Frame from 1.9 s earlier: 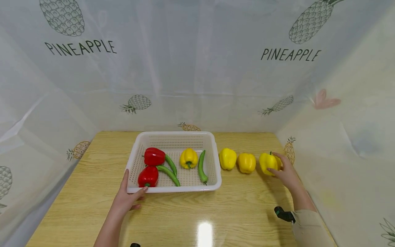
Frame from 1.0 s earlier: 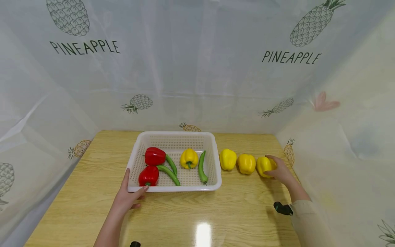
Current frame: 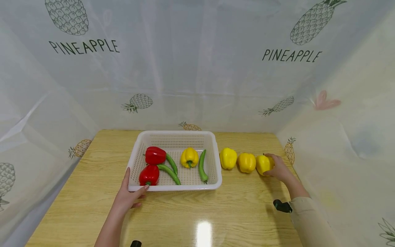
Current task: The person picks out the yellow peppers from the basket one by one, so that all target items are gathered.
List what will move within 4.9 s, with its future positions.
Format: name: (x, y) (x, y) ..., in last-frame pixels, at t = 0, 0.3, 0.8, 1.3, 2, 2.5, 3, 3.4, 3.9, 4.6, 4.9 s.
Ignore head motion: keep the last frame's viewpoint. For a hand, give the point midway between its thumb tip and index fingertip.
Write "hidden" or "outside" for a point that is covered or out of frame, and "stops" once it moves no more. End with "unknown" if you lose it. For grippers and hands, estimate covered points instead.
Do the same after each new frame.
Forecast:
right hand: (268, 166) (269, 166) (270, 166) (271, 167) (262, 157) (235, 157) (208, 155) (195, 155) (191, 155) (189, 159) (188, 160)

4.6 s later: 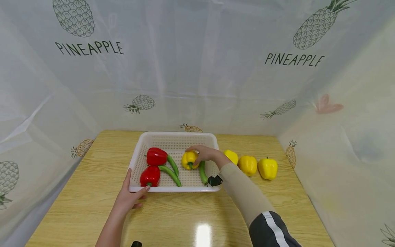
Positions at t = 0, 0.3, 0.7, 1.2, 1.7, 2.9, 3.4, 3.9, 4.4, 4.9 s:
yellow bell pepper: (190, 161) (190, 161) (190, 162) (190, 164) (191, 165) (215, 156) (227, 155) (247, 161) (264, 170) (281, 172)
right hand: (190, 160) (189, 162) (190, 162) (190, 165) (190, 168) (217, 161) (230, 157) (247, 164) (264, 172) (282, 171)

